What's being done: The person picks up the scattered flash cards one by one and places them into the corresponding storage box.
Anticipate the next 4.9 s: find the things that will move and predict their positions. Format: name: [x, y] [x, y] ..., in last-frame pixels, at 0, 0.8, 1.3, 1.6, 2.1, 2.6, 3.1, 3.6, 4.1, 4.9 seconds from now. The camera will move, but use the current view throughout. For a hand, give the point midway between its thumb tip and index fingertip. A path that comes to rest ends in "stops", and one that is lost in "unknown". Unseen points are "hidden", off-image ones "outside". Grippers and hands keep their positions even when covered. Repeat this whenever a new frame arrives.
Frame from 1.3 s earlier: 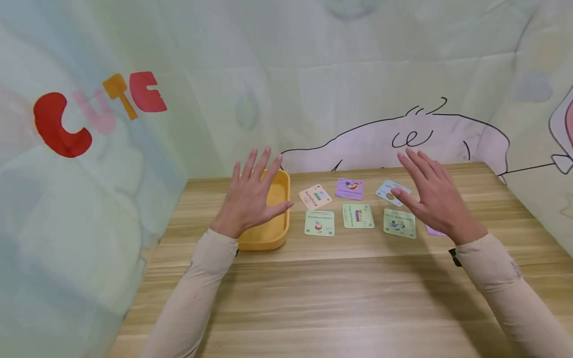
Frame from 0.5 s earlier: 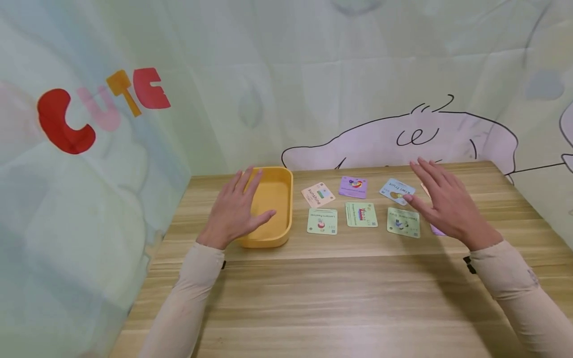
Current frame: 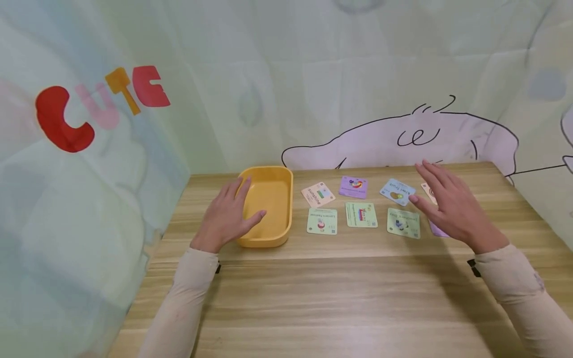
left hand: [247, 195] [227, 201] [224, 203] stops
right hand: [401, 181] [408, 185] [410, 186] [411, 186] [411, 191] [411, 197] [413, 199] [416, 204] [420, 211] [424, 219]

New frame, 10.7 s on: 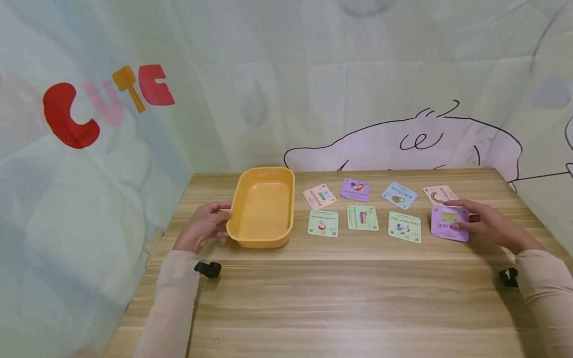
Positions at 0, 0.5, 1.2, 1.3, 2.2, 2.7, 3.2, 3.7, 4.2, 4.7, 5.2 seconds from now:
purple flash card with green picture: [449, 224] [449, 224] [449, 221] [449, 220] [446, 216] [440, 212] [433, 209] [427, 206] [421, 204] [414, 204] [408, 203]
right hand: [435, 214] [435, 214] [436, 211] [436, 210] [432, 206] [427, 202] [420, 199] [414, 197] [407, 196] [400, 196] [394, 194]

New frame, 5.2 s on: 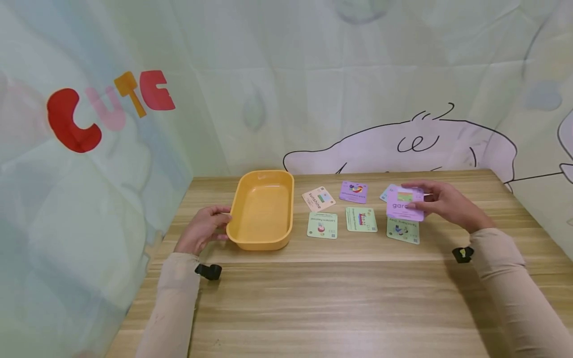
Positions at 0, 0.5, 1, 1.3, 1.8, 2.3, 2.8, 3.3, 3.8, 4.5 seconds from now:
purple flash card with green picture: [406, 204] [401, 202] [396, 202] [393, 201] [388, 201] [383, 200] [378, 201] [374, 201] [365, 199] [356, 199]
right hand: [392, 195] [388, 194] [384, 193] [380, 193] [375, 192] [370, 194] [366, 194] [361, 194] [354, 193] [344, 193]

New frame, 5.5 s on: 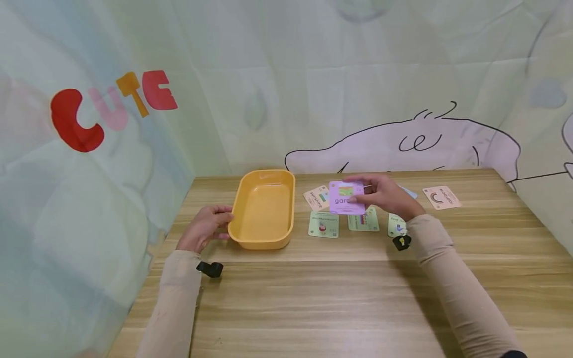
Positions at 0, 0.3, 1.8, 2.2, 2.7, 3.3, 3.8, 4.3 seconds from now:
purple flash card with green picture: [346, 198] [343, 199] [322, 202] [318, 202] [317, 200] [311, 202] [305, 203] [299, 204]
right hand: [335, 191] [331, 191] [310, 194] [306, 194] [305, 193] [299, 194] [293, 197] [288, 197]

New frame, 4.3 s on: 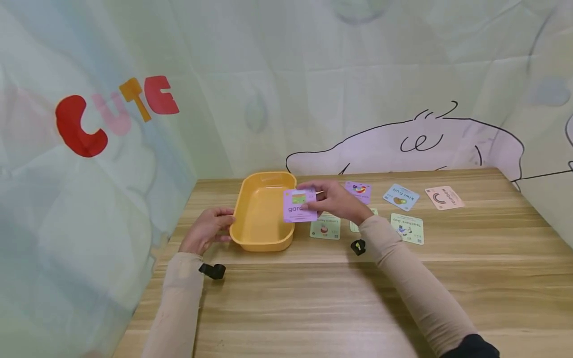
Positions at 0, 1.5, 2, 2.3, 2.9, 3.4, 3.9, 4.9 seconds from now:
purple flash card with green picture: [300, 206] [286, 206] [282, 206] [280, 207] [275, 208] [271, 209] stops
right hand: [289, 198] [275, 200] [272, 199] [270, 200] [265, 202] [261, 203] stops

